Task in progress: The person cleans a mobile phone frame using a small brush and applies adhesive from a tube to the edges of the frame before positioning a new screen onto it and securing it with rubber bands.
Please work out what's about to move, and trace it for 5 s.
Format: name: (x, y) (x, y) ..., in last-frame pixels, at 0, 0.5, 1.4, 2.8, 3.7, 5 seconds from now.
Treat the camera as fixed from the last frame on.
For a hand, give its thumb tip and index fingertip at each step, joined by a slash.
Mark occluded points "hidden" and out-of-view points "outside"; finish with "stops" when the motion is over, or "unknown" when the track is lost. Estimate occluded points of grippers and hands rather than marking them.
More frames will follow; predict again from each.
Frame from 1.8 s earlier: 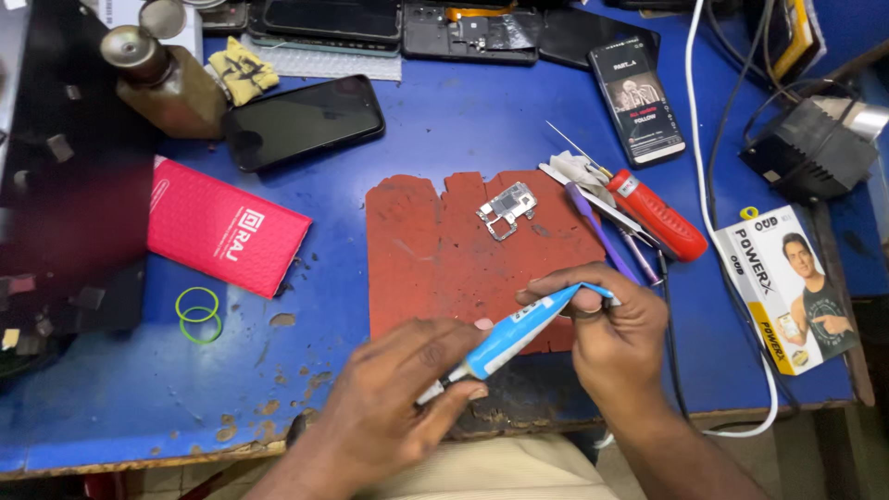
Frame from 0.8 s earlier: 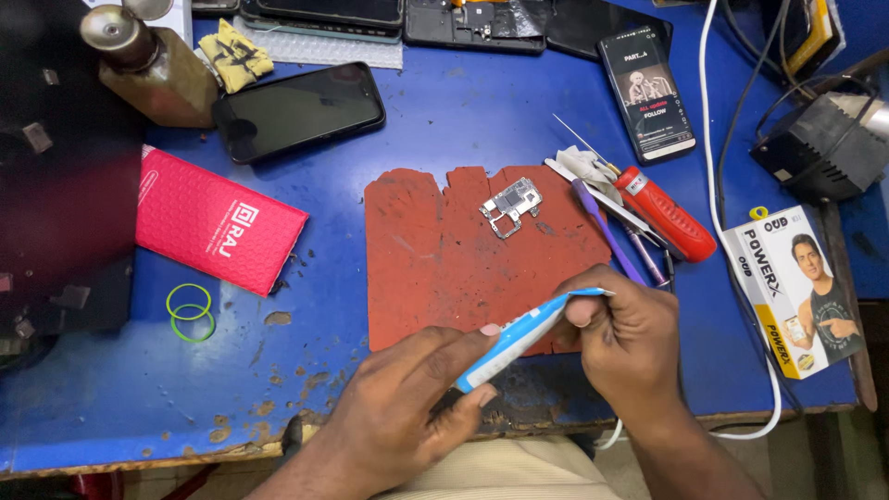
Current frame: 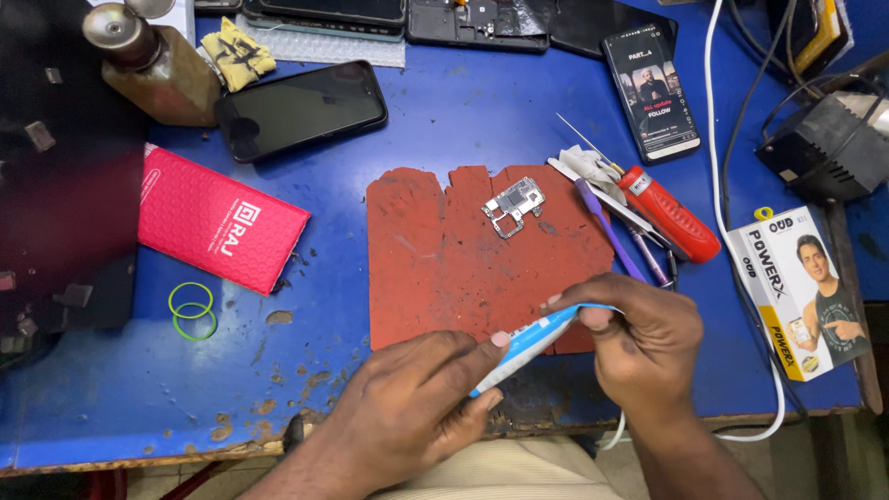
blue and white adhesive tube: (531, 344) (520, 337) (555, 286) (578, 234) (566, 227) (582, 181)
small silver phone board cover: (514, 206) (514, 206) (514, 206) (514, 206) (514, 206) (407, 294)
left hand: (491, 400)/(501, 338) (477, 391)/(489, 327) (469, 388)/(438, 280) (342, 356)/(341, 323) (348, 324)/(357, 293) (419, 353)/(419, 304)
right hand: (574, 298)/(562, 299) (562, 302)/(545, 293) (606, 273)/(595, 251) (643, 268)/(661, 233) (624, 267)/(627, 247) (546, 214)/(552, 172)

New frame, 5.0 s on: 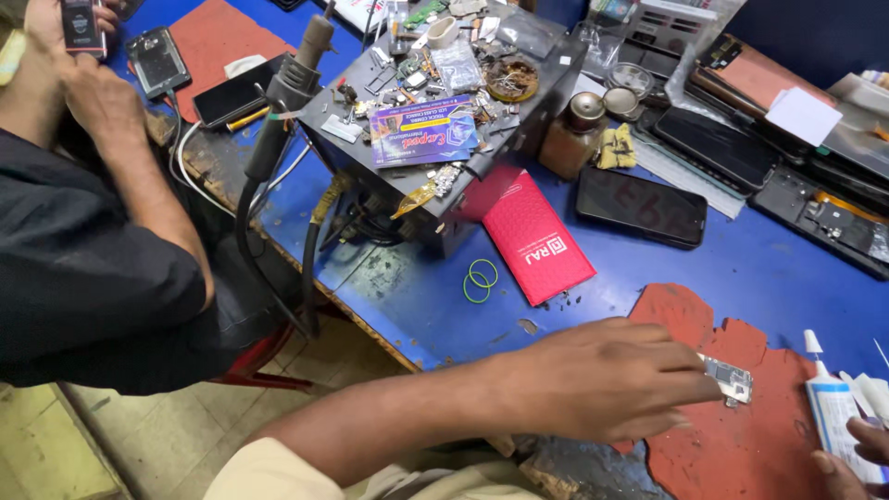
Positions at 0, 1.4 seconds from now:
small silver phone board cover: (725, 379) (704, 359)
left hand: (670, 425)/(705, 393) (536, 348)/(544, 307)
right hand: (783, 418)/(816, 389) (810, 446)/(841, 408)

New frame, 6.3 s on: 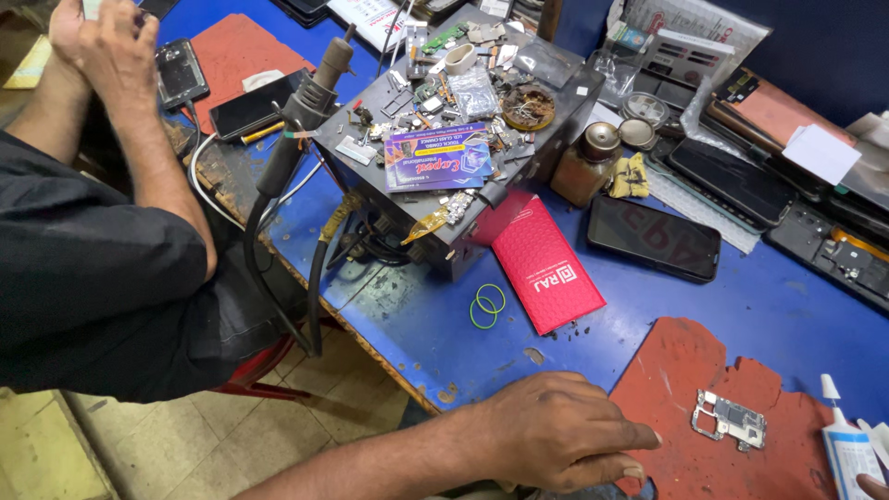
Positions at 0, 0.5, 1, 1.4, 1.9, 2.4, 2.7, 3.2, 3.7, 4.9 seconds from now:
small silver phone board cover: (731, 419) (731, 419) (731, 419) (731, 419) (743, 446) (737, 439) (732, 440) stops
purple toothbrush: hidden hidden hidden outside outside outside outside (831, 491) (822, 485) (808, 484)
left hand: (633, 477)/(640, 443) (629, 482)/(637, 449) (618, 477)/(635, 443) (665, 436)/(692, 408) (740, 452)/(752, 420) (712, 447)/(735, 414) (710, 446)/(730, 414) (686, 448)/(719, 412) (692, 444)/(728, 408) (689, 449)/(727, 414)

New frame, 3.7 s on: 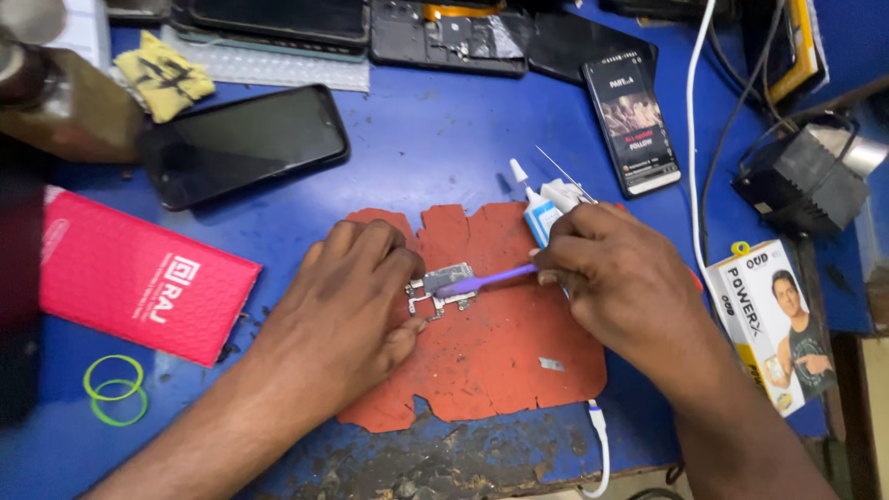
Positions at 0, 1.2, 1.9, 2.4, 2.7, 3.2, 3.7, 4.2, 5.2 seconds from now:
small silver phone board cover: (444, 285) (445, 289) (444, 294) (446, 295) (444, 296) (441, 292) (444, 291) (444, 300) (410, 276)
purple toothbrush: (511, 274) (502, 284) (505, 277) (506, 273) (498, 276) (499, 290) (498, 286) (504, 279) (504, 242)
left hand: (413, 331)/(413, 273) (413, 339)/(414, 281) (413, 337)/(413, 279) (415, 341)/(415, 276) (417, 339)/(412, 275) (413, 340)/(409, 278) (416, 337)/(414, 278) (417, 338)/(411, 284) (393, 314)/(371, 260)
right hand: (555, 275)/(540, 270) (541, 277)/(538, 276) (552, 276)/(543, 274) (548, 268)/(542, 272) (548, 270)/(541, 273) (551, 278)/(544, 279) (548, 277)/(542, 277) (545, 276)/(539, 272) (537, 257)/(531, 236)

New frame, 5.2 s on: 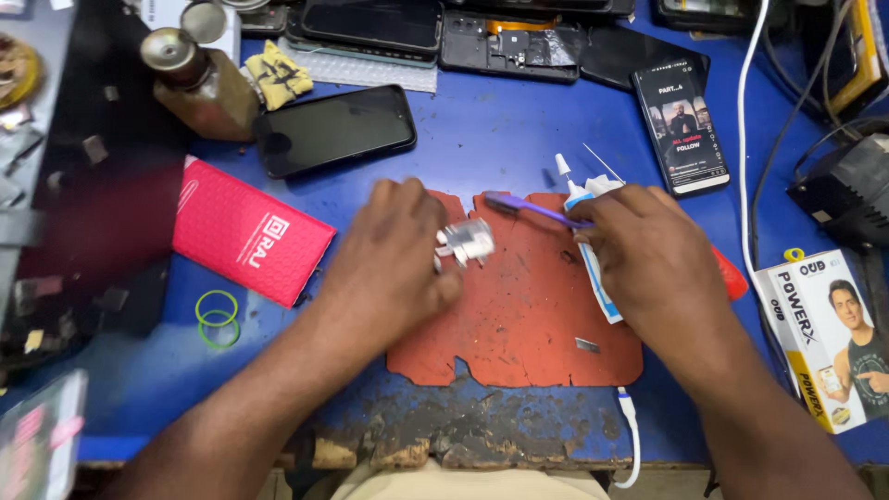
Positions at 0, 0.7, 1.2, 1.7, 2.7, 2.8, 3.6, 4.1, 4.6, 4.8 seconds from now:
small silver phone board cover: (464, 242) (434, 218) stops
purple toothbrush: (553, 215) (533, 260) (533, 260) (533, 260) (570, 226) stops
white phone body frame: hidden (241, 400) (221, 379) (272, 371) (404, 356) (403, 361) (395, 367) (397, 361) (434, 336) (564, 344)
RAJ replacement phone screen: (39, 444) (39, 444) (235, 373) (275, 366) (403, 353) (401, 359) (392, 367) (390, 365) (438, 354) (467, 352)
left hand: (445, 274)/(431, 223) (244, 397)/(242, 341) (226, 411)/(229, 317) (244, 389)/(265, 340) (297, 292)/(388, 256) (282, 298)/(388, 251) (268, 307)/(402, 248) (273, 301)/(419, 240) (380, 321)/(455, 229) (629, 452)/(617, 294)
right hand: (583, 232)/(579, 211) (539, 248)/(541, 218) (540, 251)/(537, 221) (567, 243)/(565, 210) (582, 288)/(584, 263) (585, 305)/(586, 272) (540, 362)/(546, 329) (535, 365)/(539, 330) (500, 407)/(517, 334) (514, 392)/(534, 310)

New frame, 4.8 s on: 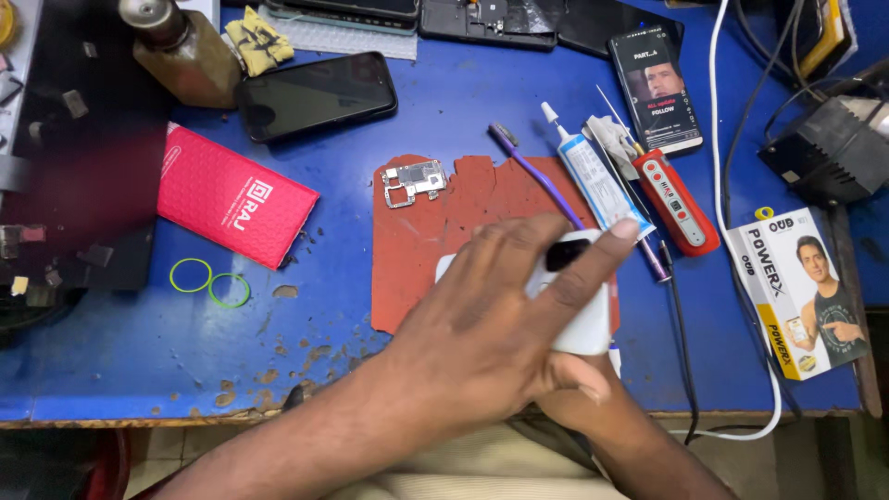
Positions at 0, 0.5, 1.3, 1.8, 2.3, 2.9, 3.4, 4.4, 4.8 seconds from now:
white phone body frame: (545, 294) (563, 283) (500, 248) (456, 270) (457, 273) (496, 281) stops
RAJ replacement phone screen: (449, 283) (506, 286) (574, 288) (646, 274) (643, 274) (642, 285) (645, 280) (637, 268) (636, 268)
left hand: (604, 383)/(594, 231) (595, 375)/(590, 221) (493, 351)/(459, 179) (435, 318)/(385, 213) (418, 330)/(398, 226) (564, 262)/(551, 239) (572, 254)/(577, 235) (555, 371)/(580, 349) (509, 129)/(548, 54)
right hand: (497, 346)/(517, 267) (506, 337)/(555, 240) (523, 334)/(558, 232) (607, 324)/(636, 222) (605, 322)/(630, 226) (601, 331)/(624, 237) (602, 326)/(613, 233) (605, 316)/(623, 223) (601, 316)/(621, 218)

